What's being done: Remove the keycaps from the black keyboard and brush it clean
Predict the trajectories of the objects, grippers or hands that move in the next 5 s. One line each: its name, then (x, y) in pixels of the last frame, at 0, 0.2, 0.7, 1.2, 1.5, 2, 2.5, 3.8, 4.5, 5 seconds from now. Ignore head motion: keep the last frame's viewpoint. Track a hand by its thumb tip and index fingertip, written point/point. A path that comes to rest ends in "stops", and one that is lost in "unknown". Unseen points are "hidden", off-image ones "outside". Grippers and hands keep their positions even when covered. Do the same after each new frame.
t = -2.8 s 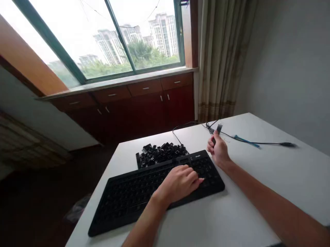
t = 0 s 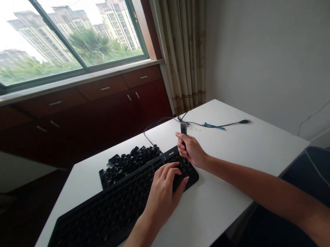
black keycap puller: (184, 134) (186, 134) (185, 136) (183, 135) (174, 139) (166, 146) (176, 139) (163, 162) (185, 134) (173, 142)
left hand: (184, 180)/(182, 174) (184, 179)/(182, 175) (184, 179)/(183, 176) (184, 179)/(181, 174) (184, 180)/(179, 176) (170, 162)/(160, 153) (166, 165)/(168, 156) (179, 169)/(175, 162) (181, 170)/(182, 167) (156, 166)/(156, 160)
right hand: (176, 133)/(182, 143) (177, 132)/(184, 143) (177, 135)/(183, 147) (178, 131)/(180, 145) (170, 138)/(170, 147) (158, 152)/(164, 156) (166, 141)/(173, 152) (157, 172)/(165, 172) (175, 136)/(183, 149) (164, 145)/(173, 157)

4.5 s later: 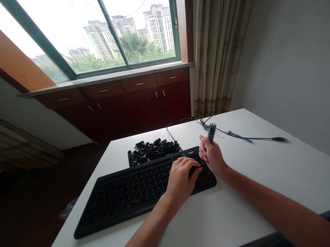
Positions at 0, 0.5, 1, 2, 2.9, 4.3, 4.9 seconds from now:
black keycap puller: (210, 137) (198, 141) (189, 151) (180, 151) (206, 138) (182, 143) (191, 141)
left hand: (201, 169)/(202, 167) (178, 158)/(178, 153) (192, 178)/(185, 157) (194, 170)/(185, 152) (198, 169)/(198, 169) (184, 178)/(181, 177) (186, 177)/(186, 169)
right hand: (200, 136)/(206, 150) (190, 142)/(195, 155) (181, 153)/(186, 157) (172, 161)/(180, 163) (201, 133)/(205, 145) (178, 147)/(183, 159) (183, 145)/(190, 156)

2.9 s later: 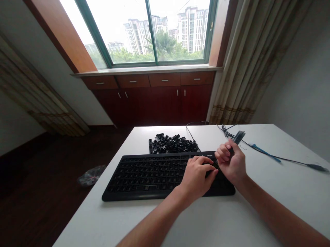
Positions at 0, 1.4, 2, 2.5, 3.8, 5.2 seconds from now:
black keycap puller: (234, 143) (207, 143) (218, 142) (218, 143) (215, 143) (223, 144)
left hand: (218, 172)/(218, 172) (203, 177)/(200, 175) (206, 177)/(206, 169) (207, 176)/(209, 169) (206, 175)/(205, 165) (211, 177)/(210, 170)
right hand: (230, 138)/(230, 150) (202, 145)/(205, 158) (207, 145)/(213, 157) (210, 144)/(213, 157) (205, 146)/(211, 156) (218, 140)/(217, 152)

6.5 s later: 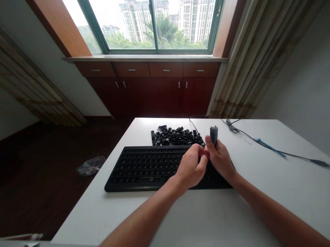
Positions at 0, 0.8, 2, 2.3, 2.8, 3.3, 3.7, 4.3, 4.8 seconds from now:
black keycap puller: (213, 139) (201, 144) (221, 152) (245, 138) (234, 136) (243, 141) (238, 143) (223, 167) (249, 145)
left hand: (205, 155)/(206, 154) (208, 148)/(210, 144) (223, 162)/(218, 151) (220, 172)/(218, 162) (193, 142)/(195, 137) (228, 180)/(227, 167) (227, 179)/(227, 169) (230, 176)/(223, 152) (232, 185)/(225, 158)
right hand: (208, 137)/(209, 148) (196, 156)/(197, 162) (207, 148)/(212, 161) (231, 133)/(233, 148) (224, 132)/(227, 145) (230, 139)/(235, 153) (224, 141)/(230, 157) (212, 170)/(222, 174) (231, 143)/(236, 157)

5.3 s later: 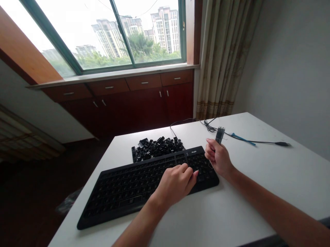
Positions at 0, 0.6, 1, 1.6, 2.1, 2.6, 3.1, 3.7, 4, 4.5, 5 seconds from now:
black keycap puller: (219, 139) (215, 142) (209, 147) (222, 162) (230, 150) (226, 139) (210, 148) (210, 146) (201, 144) (201, 147) (211, 156)
left hand: (196, 174)/(189, 180) (181, 143)/(178, 147) (210, 179)/(206, 164) (226, 194)/(210, 158) (222, 185)/(208, 159) (209, 173)/(212, 170) (181, 157)/(183, 153) (194, 168)/(196, 166) (193, 168)/(196, 164) (192, 168)/(195, 164) (215, 183)/(203, 154)
right hand: (206, 139)/(215, 150) (202, 144)/(200, 148) (198, 150)/(205, 161) (207, 162)/(205, 169) (212, 148)/(219, 162) (214, 137)/(221, 149) (202, 145)/(203, 153) (198, 143)/(204, 157) (189, 143)/(196, 157) (190, 147)/(197, 159) (196, 153)/(202, 167)

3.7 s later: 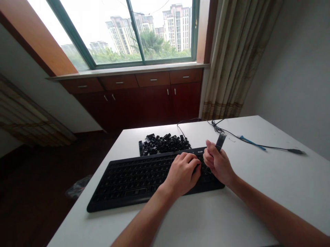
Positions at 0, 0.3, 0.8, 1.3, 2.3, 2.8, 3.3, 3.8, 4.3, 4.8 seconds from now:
black keycap puller: (219, 145) (209, 143) (208, 146) (219, 156) (226, 141) (224, 141) (215, 145) (206, 148) (211, 156) (214, 153)
left hand: (200, 166)/(202, 164) (199, 166)/(202, 163) (198, 166)/(201, 163) (223, 183)/(210, 154) (204, 226)/(197, 222) (185, 157)/(184, 154) (200, 176)/(198, 167) (206, 186)/(200, 167) (214, 193)/(200, 156) (204, 180)/(202, 158)
right hand: (207, 141)/(212, 156) (197, 141)/(202, 156) (198, 145)/(204, 158) (205, 152)/(209, 166) (213, 137)/(219, 149) (210, 138)/(217, 150) (202, 142)/(208, 155) (193, 147)/(199, 160) (195, 154)/(200, 167) (199, 149)/(203, 164)

